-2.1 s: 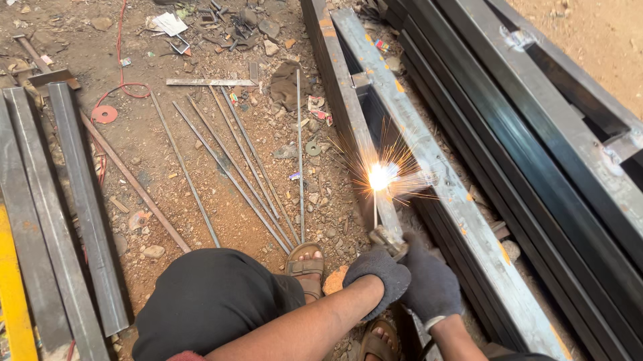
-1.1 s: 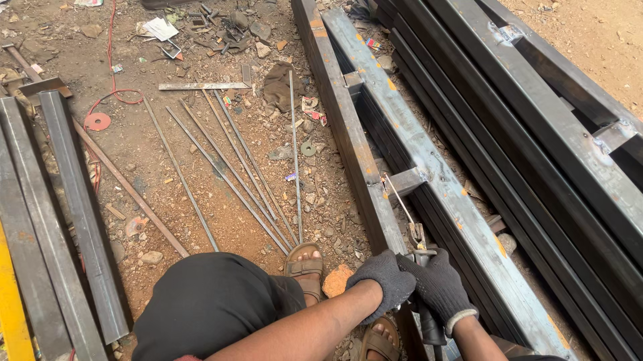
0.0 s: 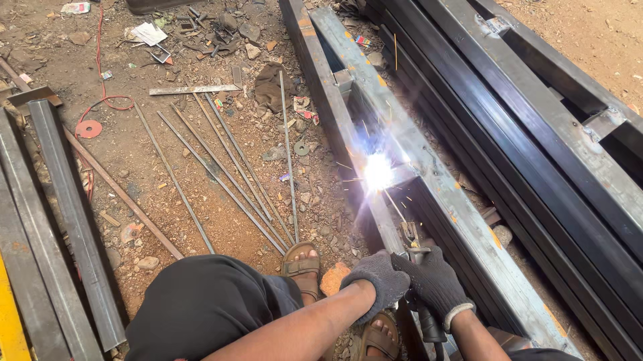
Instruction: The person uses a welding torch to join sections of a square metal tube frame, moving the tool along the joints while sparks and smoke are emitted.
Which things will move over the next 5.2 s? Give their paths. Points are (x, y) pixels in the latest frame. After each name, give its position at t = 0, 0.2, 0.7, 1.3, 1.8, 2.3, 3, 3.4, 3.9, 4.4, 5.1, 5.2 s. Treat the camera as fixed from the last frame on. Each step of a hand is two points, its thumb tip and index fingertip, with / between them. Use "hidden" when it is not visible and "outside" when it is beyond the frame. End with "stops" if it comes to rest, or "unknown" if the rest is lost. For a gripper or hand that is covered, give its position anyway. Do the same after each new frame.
welding electrode holder: (417, 261) (417, 261) (417, 260) (419, 258) (417, 260) (417, 259) (416, 259) (416, 260) (415, 260) (415, 260) (394, 245) (415, 244)
thin welding electrode rod: (395, 206) (394, 204) (394, 202) (397, 194) (393, 200) (391, 200) (394, 204) (392, 199) (392, 200) (392, 201) (377, 194) (394, 185)
left hand: (403, 280)/(390, 269) (405, 281)/(389, 268) (404, 280)/(387, 266) (405, 281)/(390, 266) (404, 283)/(388, 266) (403, 284)/(387, 268) (404, 283)/(388, 267) (403, 284)/(386, 267) (403, 285)/(386, 267) (403, 286)/(386, 270) (388, 285)/(377, 288) (390, 281)/(381, 279)
right hand: (391, 257)/(422, 261) (390, 258)/(429, 261) (392, 256)/(423, 261) (393, 254)/(426, 252) (389, 258)/(424, 257) (391, 255)/(423, 263) (390, 255)/(423, 257) (387, 258)/(424, 254) (389, 257)/(422, 259) (389, 258)/(423, 260) (382, 263)/(405, 228) (403, 239)/(401, 235)

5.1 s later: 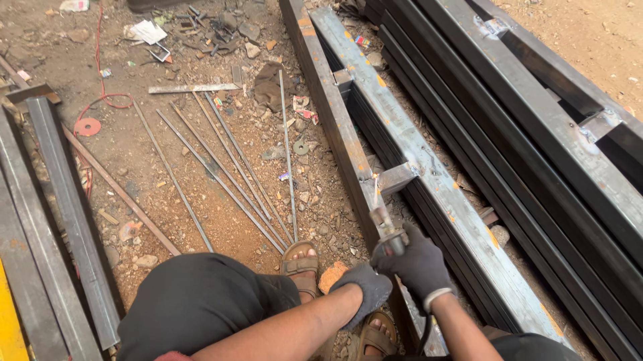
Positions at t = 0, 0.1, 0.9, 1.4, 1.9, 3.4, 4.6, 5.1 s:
welding electrode holder: (393, 244) (413, 243) (469, 241) (445, 268) (523, 271) (525, 281) (490, 270) (478, 269)
thin welding electrode rod: (376, 194) (393, 184) (400, 205) (400, 205) (400, 205) (420, 198) (392, 179) (392, 179)
left hand: (387, 284)/(376, 287) (388, 280)/(380, 278) (404, 276)/(390, 249) (437, 313)/(433, 294) (410, 235)/(427, 233) (415, 219)/(418, 218) (387, 195)/(393, 192) (389, 193)/(392, 192)
right hand: (381, 261)/(403, 228) (401, 238)/(399, 234) (467, 230)/(463, 227) (439, 262)/(435, 255) (516, 249)/(514, 255) (535, 261)/(526, 265) (499, 250)/(492, 256) (484, 255)/(473, 258)

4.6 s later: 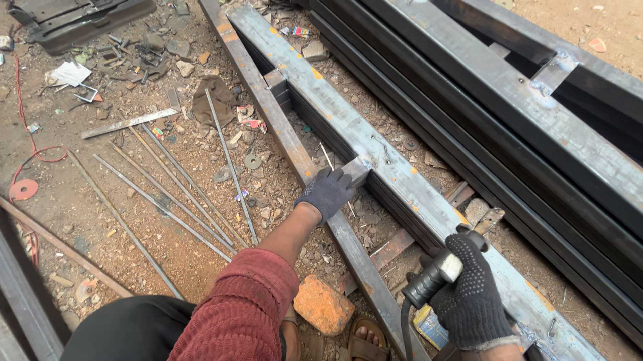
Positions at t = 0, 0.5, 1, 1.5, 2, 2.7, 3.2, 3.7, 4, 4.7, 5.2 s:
welding electrode holder: (450, 262) (439, 262) (434, 263) (368, 264) (366, 247) (363, 247) (361, 244) (360, 241) (357, 239) (410, 252) (368, 244)
thin welding electrode rod: (337, 176) (337, 176) (337, 176) (337, 176) (337, 176) (337, 176) (337, 176) (337, 176) (329, 182) (357, 175) (319, 196)
left hand: (341, 197)/(348, 191) (343, 194)/(347, 191) (344, 192)/(349, 186) (354, 242)/(351, 246) (365, 244)/(360, 244) (361, 243)/(359, 245) (359, 244)/(358, 250) (359, 240)/(357, 247) (361, 240)/(358, 246) (371, 246)/(383, 264) (359, 260)/(356, 259)
right hand: (452, 241)/(452, 245) (441, 247)/(435, 250) (437, 246)/(439, 251) (373, 243)/(365, 256) (364, 234)/(355, 241) (361, 234)/(352, 241) (359, 231)/(349, 245) (358, 228)/(350, 236) (356, 225)/(349, 238) (378, 255)/(389, 256) (355, 260)/(381, 253)

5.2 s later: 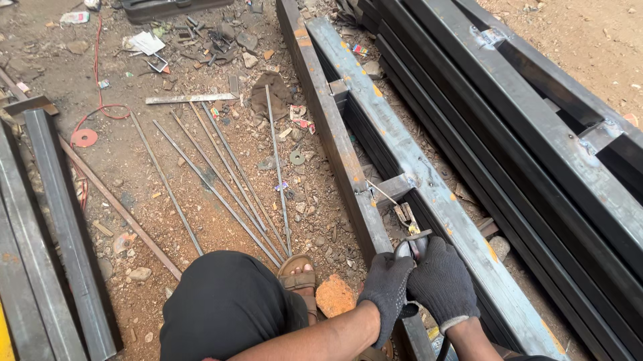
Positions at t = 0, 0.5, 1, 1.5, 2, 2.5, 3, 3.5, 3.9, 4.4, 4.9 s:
left hand: (410, 259)/(400, 260) (413, 260)/(407, 265) (411, 266)/(405, 273) (410, 267)/(404, 272) (409, 265)/(401, 273) (409, 267)/(402, 273) (409, 266)/(401, 273) (408, 266)/(399, 272) (409, 260)/(398, 272) (408, 262)/(397, 266) (408, 261)/(397, 271)
right hand: (403, 259)/(427, 257) (408, 259)/(430, 261) (407, 266)/(430, 270) (407, 262)/(429, 268) (409, 264)/(427, 271) (409, 266)/(426, 266) (406, 265)/(427, 270) (401, 264)/(428, 267) stops

